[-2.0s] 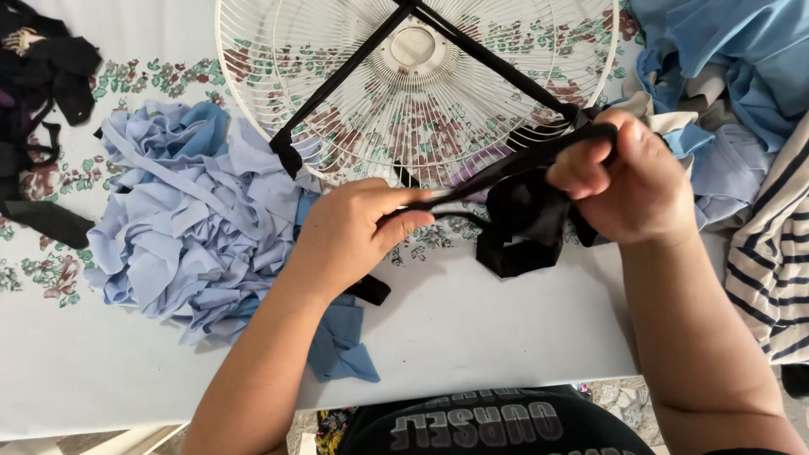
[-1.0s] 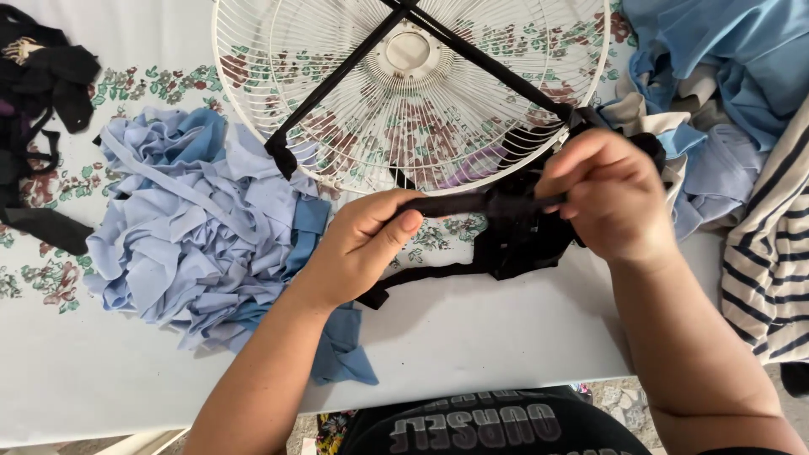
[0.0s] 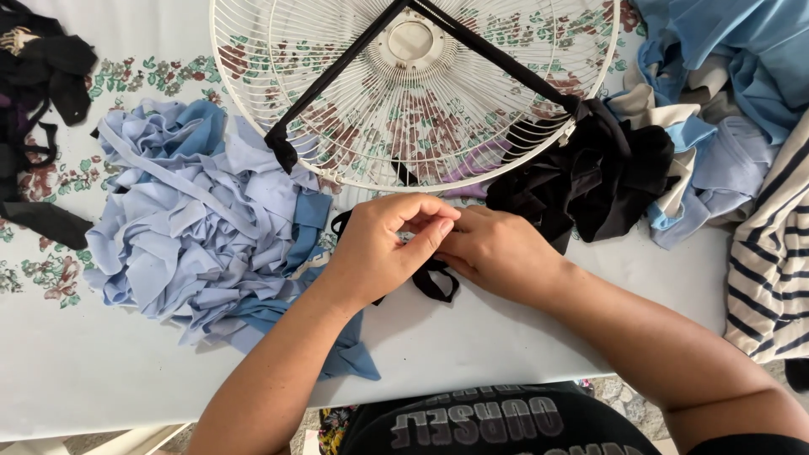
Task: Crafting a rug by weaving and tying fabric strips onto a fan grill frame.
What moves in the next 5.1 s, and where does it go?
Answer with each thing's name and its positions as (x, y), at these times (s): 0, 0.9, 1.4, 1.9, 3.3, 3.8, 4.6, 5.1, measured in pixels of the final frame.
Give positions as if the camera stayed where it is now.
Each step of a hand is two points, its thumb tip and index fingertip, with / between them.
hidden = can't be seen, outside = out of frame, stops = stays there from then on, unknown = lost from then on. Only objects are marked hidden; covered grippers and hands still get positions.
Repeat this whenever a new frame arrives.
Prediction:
long black fabric strip: (432, 273) (451, 247) (441, 253) (444, 250) (439, 251) (442, 250) (428, 198) (439, 218)
left hand: (449, 227)/(452, 215) (448, 243)/(443, 233) (433, 212)/(438, 208) (432, 204)/(438, 204) (423, 206)/(426, 206) (430, 204)/(436, 203) (423, 210)/(450, 213) (434, 226)/(428, 218)
right hand: (447, 263)/(441, 244) (475, 248)/(469, 240) (501, 194)/(490, 180) (494, 202)/(472, 185) (473, 215)/(453, 189) (452, 187)/(449, 173) (472, 138)/(483, 141) (465, 247)/(465, 239)

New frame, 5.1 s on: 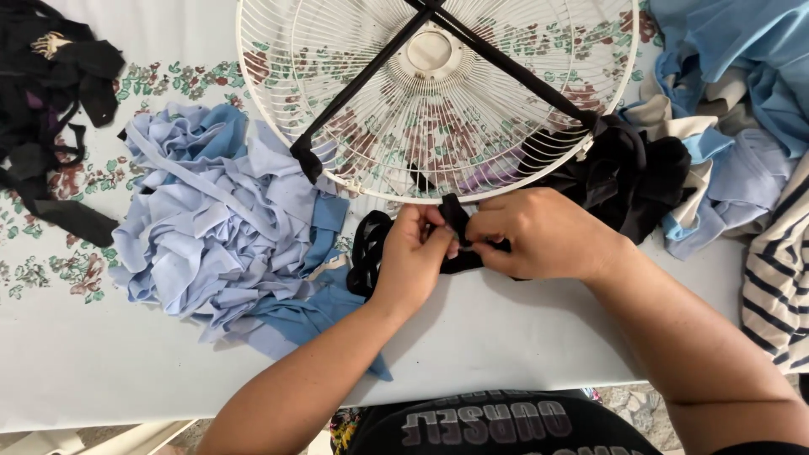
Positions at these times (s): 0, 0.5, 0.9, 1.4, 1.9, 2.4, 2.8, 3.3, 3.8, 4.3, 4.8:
left hand: (449, 229)/(443, 221) (469, 227)/(465, 234) (458, 232)/(472, 222) (473, 241)/(472, 234) (473, 249)/(454, 246) (474, 236)/(474, 233) (471, 231)/(467, 225) (472, 238)/(465, 231) (458, 238)/(470, 220) (454, 245)/(457, 266) (450, 255)/(463, 229)
right hand: (481, 250)/(481, 243) (483, 257)/(482, 246) (472, 229)/(454, 218) (475, 224)/(467, 211) (482, 230)/(481, 232) (501, 235)/(490, 217) (511, 244)/(522, 237) (474, 259)/(481, 247) (511, 252)/(515, 250) (492, 256)/(471, 245) (475, 255)/(474, 251)

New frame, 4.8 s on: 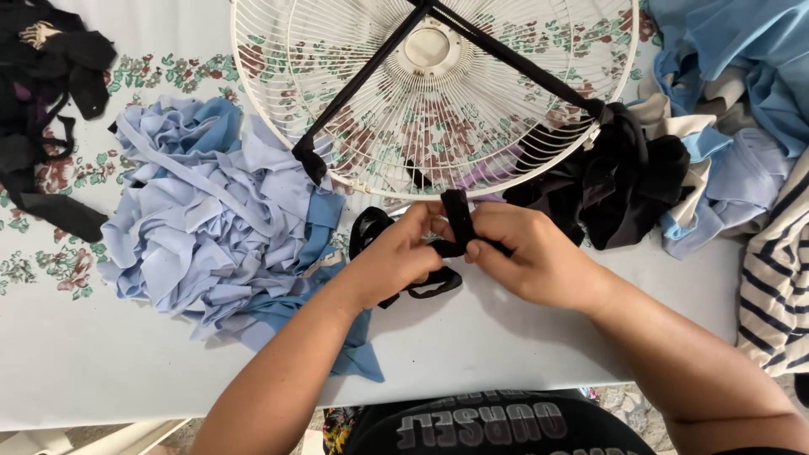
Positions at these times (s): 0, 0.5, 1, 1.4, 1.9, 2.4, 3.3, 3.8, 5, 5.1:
white wire fan grill: (427, 48) (427, 48) (427, 48) (427, 48) (427, 48) (427, 48) (423, 37) (421, 38) (396, 65) (388, 64)
long black fabric strip: (458, 224) (447, 214) (447, 212) (444, 212) (452, 209) (445, 211) (487, 222) (362, 181) (413, 104) (412, 103)
left hand: (444, 252)/(458, 226) (445, 222)/(444, 227) (451, 225)/(440, 227) (445, 219)/(439, 220) (454, 223)/(448, 218) (455, 225)/(454, 213) (480, 265)/(484, 281) (343, 209)/(395, 186) (375, 190)/(401, 192) (389, 195)/(414, 198)
right hand: (470, 251)/(469, 248) (469, 221)/(454, 208) (464, 207)/(449, 207) (467, 204)/(452, 208) (466, 211)/(469, 207) (460, 227)/(458, 204) (528, 103)/(518, 98) (426, 241)/(411, 183) (487, 156)/(500, 154) (510, 132)/(513, 126)

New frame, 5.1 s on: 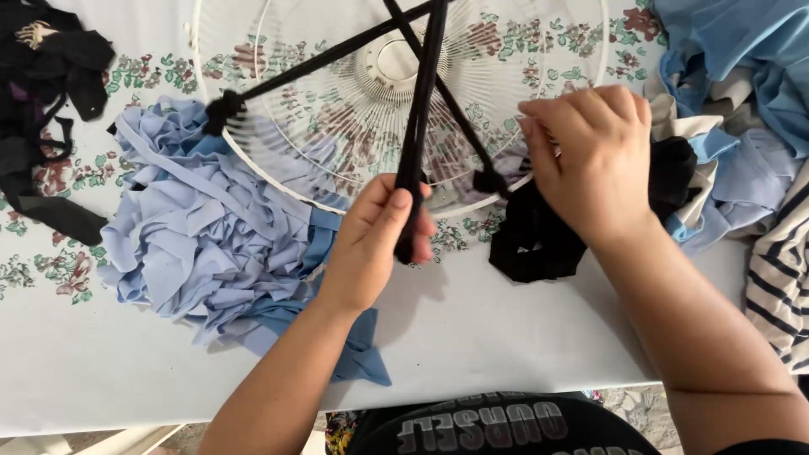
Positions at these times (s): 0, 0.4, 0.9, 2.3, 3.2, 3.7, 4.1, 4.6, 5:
white wire fan grill: (398, 61) (398, 62) (399, 55) (393, 56) (393, 56) (394, 54) (389, 36) stops
long black fabric strip: (422, 101) (422, 104) (414, 112) (448, 116) (414, 95) (414, 97) (417, 98) (416, 106) (411, 103)
bunch of black fabric: (594, 209) (594, 209) (594, 209) (594, 209) (594, 209) (594, 209) (594, 209) (594, 209) (625, 163)
left hand: (400, 194)/(424, 198) (432, 222)/(440, 209) (464, 267)/(471, 242) (443, 259)/(442, 269) (457, 250)/(466, 238) (444, 225)/(462, 215) (433, 208)/(434, 194) (455, 267)/(455, 237) (439, 236)/(444, 232)
right hand: (522, 130)/(526, 125) (476, 182)/(475, 173) (504, 146)/(508, 145) (485, 257)/(472, 255) (509, 232)/(510, 227) (469, 149)/(485, 135) (458, 207)/(459, 188) (510, 231)/(498, 223) (600, 203)/(583, 204)

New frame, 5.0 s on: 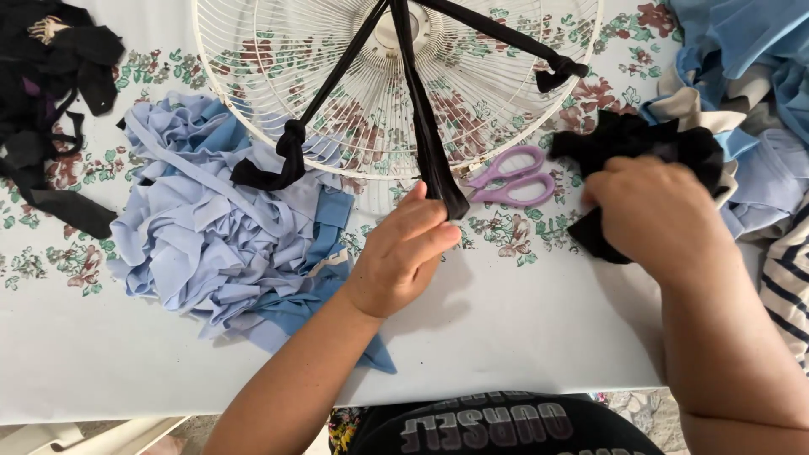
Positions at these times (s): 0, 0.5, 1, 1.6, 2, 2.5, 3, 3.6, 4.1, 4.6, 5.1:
white wire fan grill: (396, 30) (396, 30) (396, 30) (396, 30) (396, 30) (396, 30) (396, 30) (396, 30) (396, 30) (424, 49) (412, 50)
long black fabric strip: (420, 99) (409, 93) (399, 92) (398, 94) (422, 100) (424, 102) (410, 96) (425, 98) (481, 83) (429, 83) (379, 83)
purple-handled scissors: (478, 192) (479, 197) (541, 189) (524, 206) (507, 234) (503, 246) (508, 221) (477, 219) stops
left hand: (446, 234)/(451, 230) (414, 205)/(392, 159) (404, 200)/(403, 184) (419, 213)/(425, 165) (440, 242)/(455, 213) (445, 253)/(460, 232) (418, 219)/(424, 201) (446, 268)/(446, 248) (430, 203)/(429, 169) (456, 200)/(439, 184) (402, 182)/(394, 179)
right hand: (611, 203)/(594, 203) (525, 214)/(514, 189) (569, 214)/(568, 188) (566, 225)/(559, 206) (528, 260)/(538, 237) (537, 298)/(540, 250) (551, 237)/(533, 202) (502, 183)/(484, 180) (509, 155)/(488, 185) (455, 236)/(473, 228) (466, 3)/(473, 16)

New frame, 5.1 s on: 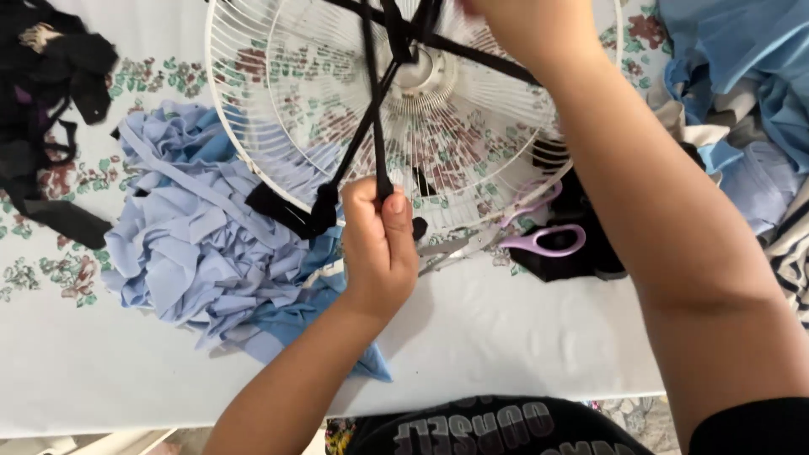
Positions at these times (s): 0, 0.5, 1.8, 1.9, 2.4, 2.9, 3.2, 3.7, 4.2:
long black fabric strip: (377, 101) (393, 111) (413, 125) (431, 125) (420, 120) (447, 133) (445, 131) stops
left hand: (400, 199)/(392, 195) (408, 204)/(401, 199) (436, 235)/(435, 225) (447, 238)/(455, 219) (433, 236)/(438, 218) (464, 268)/(466, 253) (471, 277)/(468, 252) (440, 243)/(447, 226) (443, 253)/(471, 233)

